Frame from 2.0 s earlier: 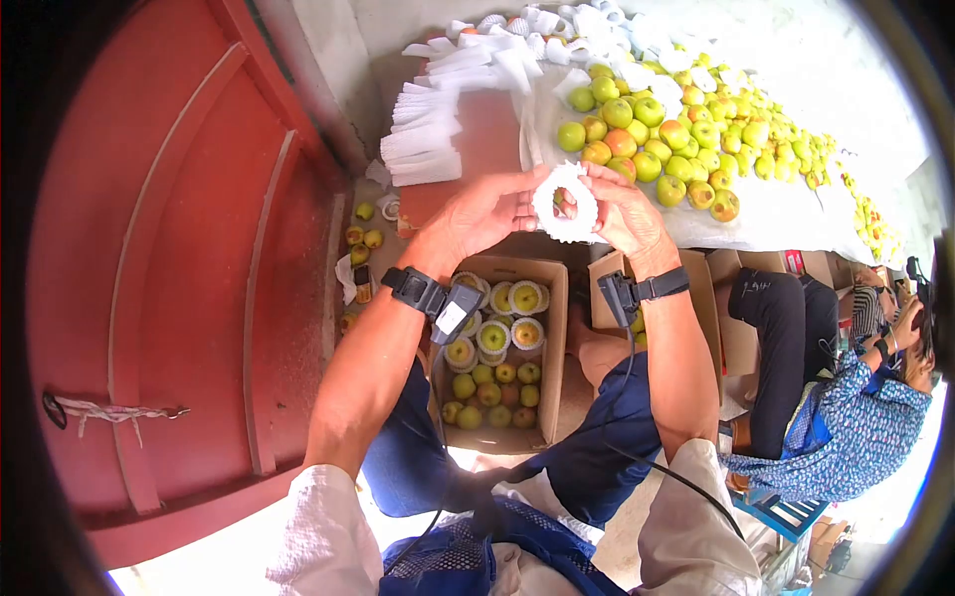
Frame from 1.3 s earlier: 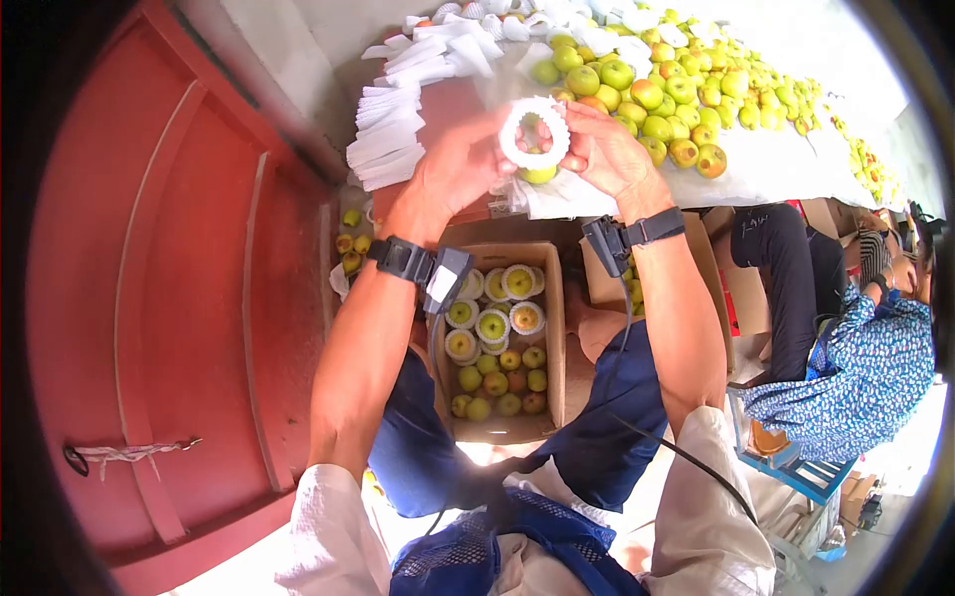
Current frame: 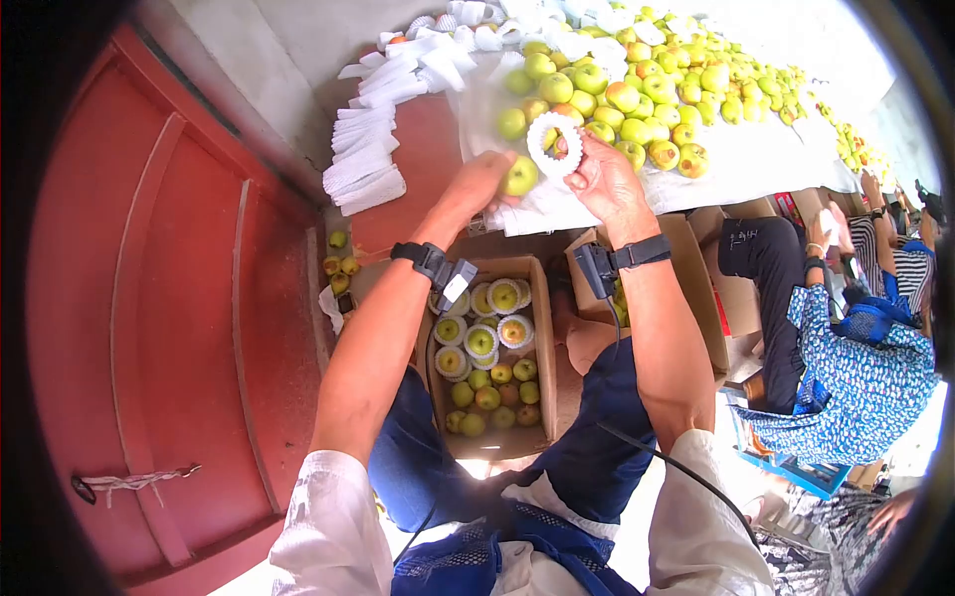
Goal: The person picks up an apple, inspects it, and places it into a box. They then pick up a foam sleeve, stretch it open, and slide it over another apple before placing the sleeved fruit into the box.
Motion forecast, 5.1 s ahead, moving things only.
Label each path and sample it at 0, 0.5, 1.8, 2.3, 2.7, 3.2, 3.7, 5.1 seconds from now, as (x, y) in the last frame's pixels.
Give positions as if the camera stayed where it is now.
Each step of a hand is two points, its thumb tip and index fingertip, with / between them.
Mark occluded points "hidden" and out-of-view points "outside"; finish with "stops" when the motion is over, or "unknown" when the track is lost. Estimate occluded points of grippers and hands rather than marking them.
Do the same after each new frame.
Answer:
green apple: (518, 176) (520, 180) (514, 175) (511, 173) (511, 173) (518, 163) (519, 166) (461, 181)
white foam net sleeve: (554, 145) (554, 149) (534, 149) (519, 153) (515, 148) (517, 162) (520, 170) (462, 186)
left hand: (511, 152)/(515, 171) (514, 156)/(507, 164) (497, 137)/(507, 140) (485, 135)/(506, 133) (491, 124)/(512, 126) (498, 136)/(505, 149) (495, 150)/(485, 155) (417, 161)/(424, 175)
right hand: (581, 135)/(569, 124) (580, 138)/(570, 132) (558, 138)/(546, 128) (545, 140)/(532, 132) (543, 127)/(531, 126) (540, 149)/(541, 146) (538, 149)/(538, 152) (490, 144)/(480, 156)

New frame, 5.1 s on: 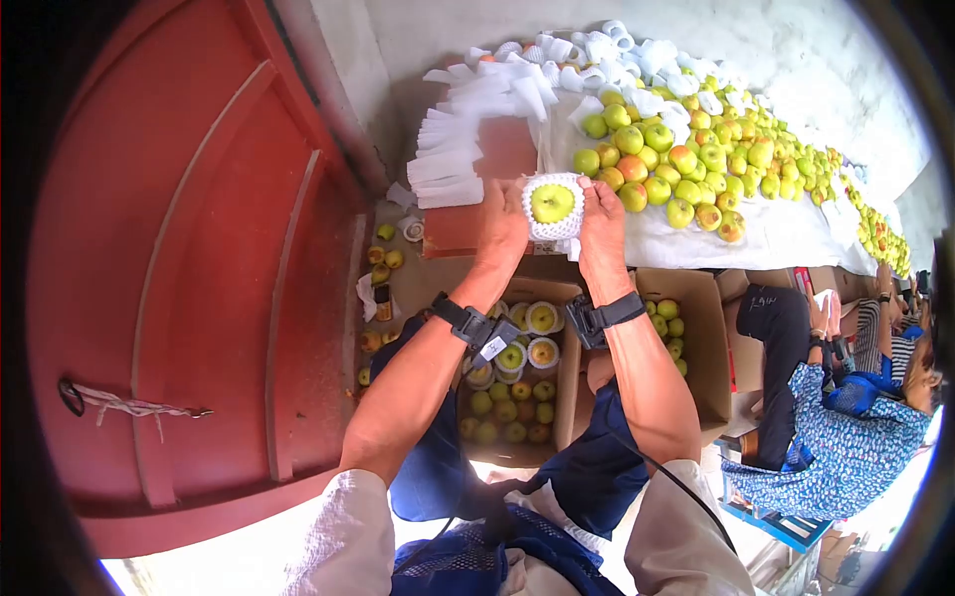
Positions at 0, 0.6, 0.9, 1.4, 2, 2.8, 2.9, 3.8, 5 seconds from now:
green apple: (552, 204) (553, 197) (555, 195) (572, 194) (588, 190) (579, 185) (576, 183) (577, 186) (555, 221)
white foam net sleeve: (552, 209) (553, 203) (555, 202) (571, 199) (588, 193) (578, 187) (574, 184) (569, 185) (543, 224)
left hand: (520, 177)/(520, 191) (517, 173)/(517, 182) (520, 173)/(522, 182) (533, 166)/(535, 174) (587, 189)/(562, 170) (579, 185)/(551, 172) (576, 184)/(545, 169) (562, 185)/(558, 175) (534, 203)/(544, 206)
right hand: (583, 180)/(571, 187) (587, 177)/(572, 179) (591, 174)/(577, 177) (609, 172)/(594, 171) (630, 164)/(615, 169) (623, 173)/(611, 173) (626, 172)/(618, 169) (575, 206)/(589, 165) (544, 241)/(556, 194)

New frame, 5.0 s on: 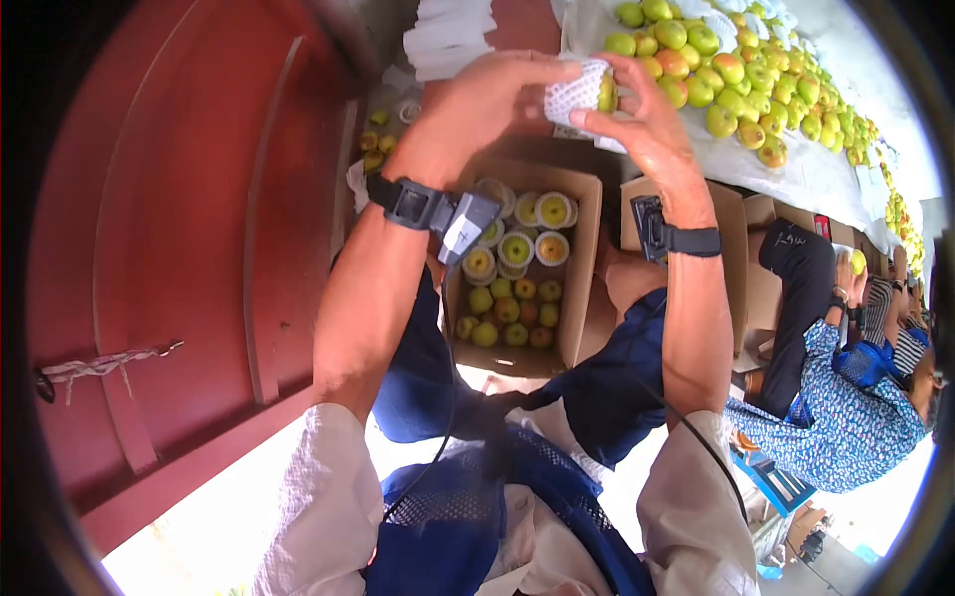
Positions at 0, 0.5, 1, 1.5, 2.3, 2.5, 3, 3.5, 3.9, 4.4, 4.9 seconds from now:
green apple: (594, 92) (575, 102) (576, 112) (557, 137) (565, 169) (543, 180) (520, 226) (531, 204) (533, 194) (518, 195) (520, 194)
white foam net sleeve: (577, 94) (557, 107) (550, 119) (539, 143) (550, 177) (530, 188) (516, 233) (523, 206) (530, 194) (516, 195) (517, 194)
left hand: (570, 66)/(579, 74) (541, 74)/(545, 76) (537, 78)/(534, 75) (533, 93)/(521, 89) (519, 191)/(508, 193) (485, 182)/(474, 182) (468, 194)/(467, 196) (475, 199)/(476, 203) (483, 204)/(487, 207) (478, 207)/(480, 212) (472, 212)/(479, 209)
right hand: (578, 114)/(594, 63) (555, 128)/(574, 71) (553, 131)/(572, 73) (544, 164)/(555, 109) (552, 197)/(558, 143) (533, 206)/(544, 154) (508, 242)/(526, 213) (511, 207)/(533, 189) (522, 204)/(548, 180) (517, 208)/(529, 181) (516, 206)/(531, 184)

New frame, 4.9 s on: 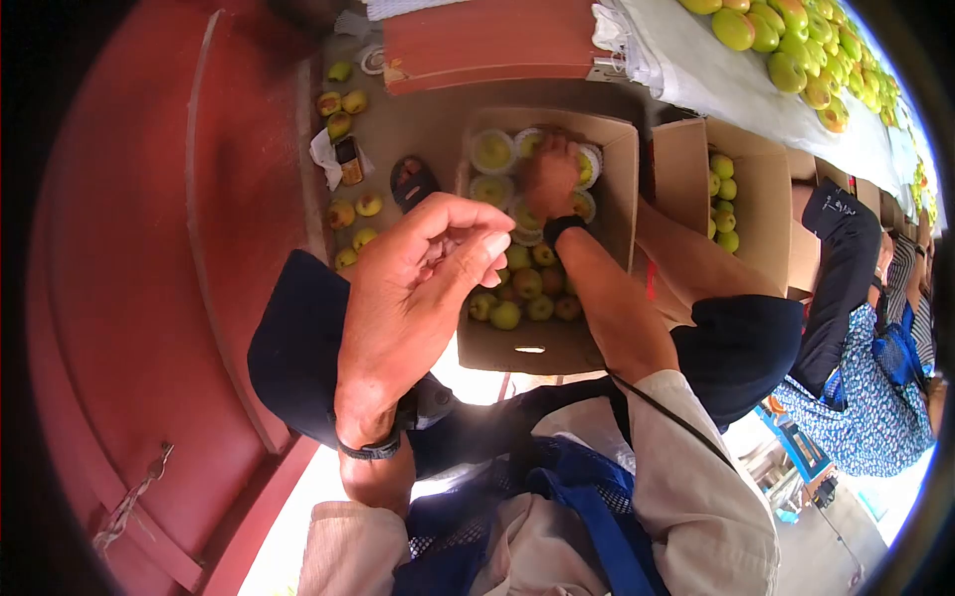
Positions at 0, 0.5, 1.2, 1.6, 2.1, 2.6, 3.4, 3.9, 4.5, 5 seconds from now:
white foam net sleeve: hidden hidden hidden hidden hidden hidden outside hidden (822, 58) (693, 4)
left hand: (496, 239)/(505, 227) (519, 230)/(521, 223) (520, 199)/(529, 188) (521, 196)/(533, 185) (565, 211)/(569, 192) (418, 233)/(437, 208) (475, 228)/(479, 203) (510, 205)/(522, 186) (771, 26)/outside (638, 5)/(621, 14)
right hand: (528, 161)/(545, 132) (519, 215)/(526, 195) (522, 260)/(518, 254) (739, 269)/(734, 250) (842, 207)/(818, 178) (813, 7)/(801, 8) outside unknown

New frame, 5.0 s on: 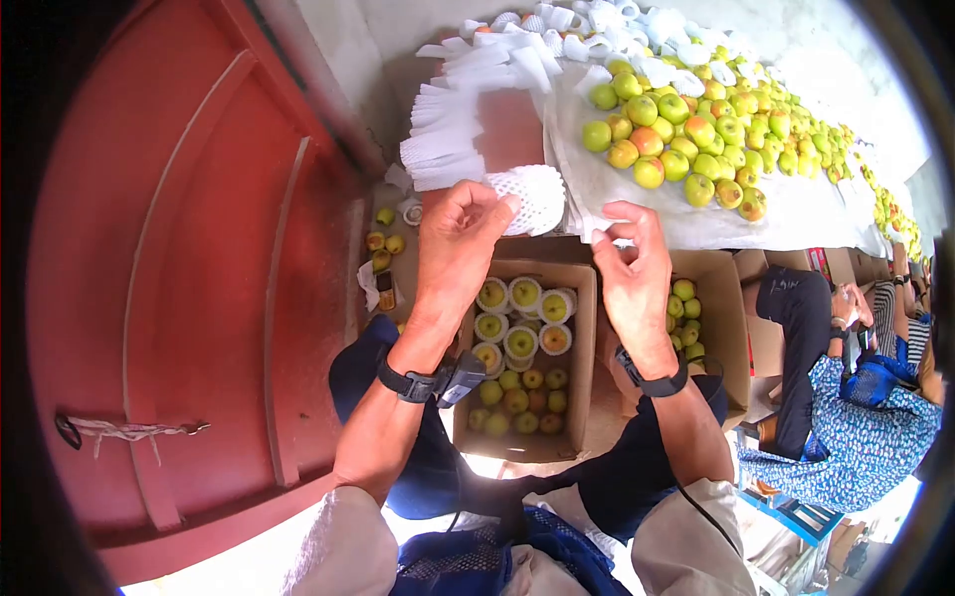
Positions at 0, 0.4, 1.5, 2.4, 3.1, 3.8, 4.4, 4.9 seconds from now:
white foam net sleeve: (527, 200) (553, 221) (598, 238) (572, 252) (559, 255) (557, 245) (542, 254) (511, 254)
left hand: (514, 204)/(508, 209) (547, 237)/(532, 244) (563, 272)/(552, 252) (531, 265)/(552, 254) (534, 249)/(533, 205) (540, 240)/(535, 218) (525, 219)/(548, 219) (512, 233)/(522, 216)
right hand: (593, 239)/(606, 212) (570, 250)/(581, 215) (632, 237)/(627, 229) (588, 253)/(589, 230) (571, 284)/(564, 251) (586, 258)/(576, 238) (570, 272)/(566, 242) (550, 297)/(542, 254)

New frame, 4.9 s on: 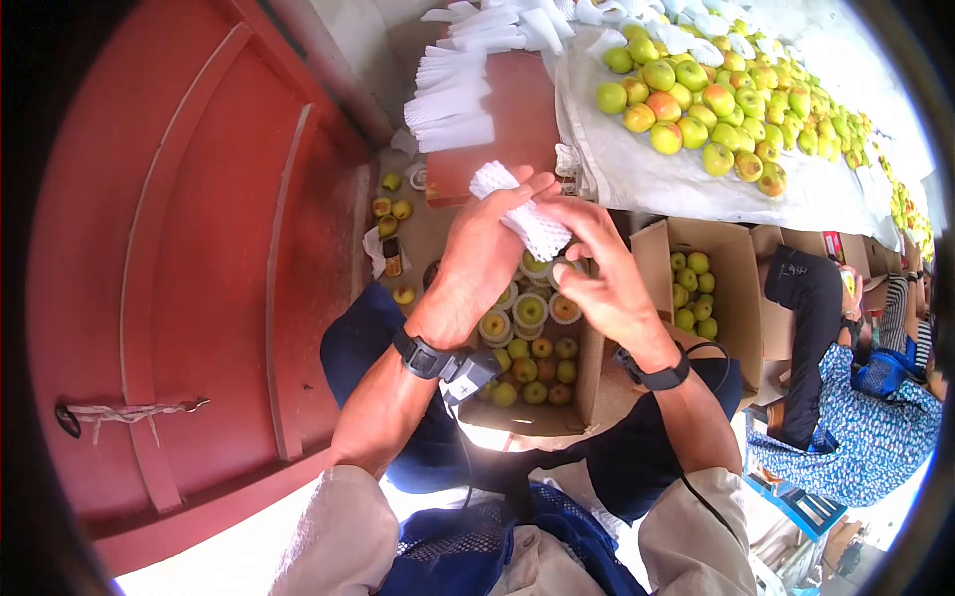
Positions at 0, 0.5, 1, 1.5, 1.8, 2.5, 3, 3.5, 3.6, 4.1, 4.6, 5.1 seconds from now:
white foam net sleeve: (521, 212) (552, 223) (542, 230) (494, 251) (486, 249) (427, 244) (422, 230) (428, 188) (423, 203) (439, 222) (462, 242) (506, 227)
white foam net sleeve: (675, 39) (675, 39) (675, 39) (675, 39) (675, 39) (675, 39) (675, 39) (672, 36) (676, 32) (644, 68) (568, 210) (573, 216)
left hand: (522, 190)/(533, 173) (546, 193)/(572, 191) (514, 173)/(545, 187) (466, 189)/(488, 202) (447, 183)/(473, 197) (381, 187)/(414, 200) (378, 178)/(405, 191) (390, 152)/(415, 174) (382, 163)/(402, 179) (462, 184)/(460, 176) (490, 186)/(515, 174) (547, 243)/(537, 220)
right hand: (563, 259)/(555, 213) (563, 251)/(543, 241) (551, 268)/(530, 266) (522, 286)/(516, 272) (516, 294)/(515, 268) (613, 138)/(613, 124) (710, 45)/(701, 40) (685, 34)/(681, 37) (691, 29)/(685, 31) (681, 92)/(669, 66) (589, 201)/(564, 144) (599, 206)/(575, 154)

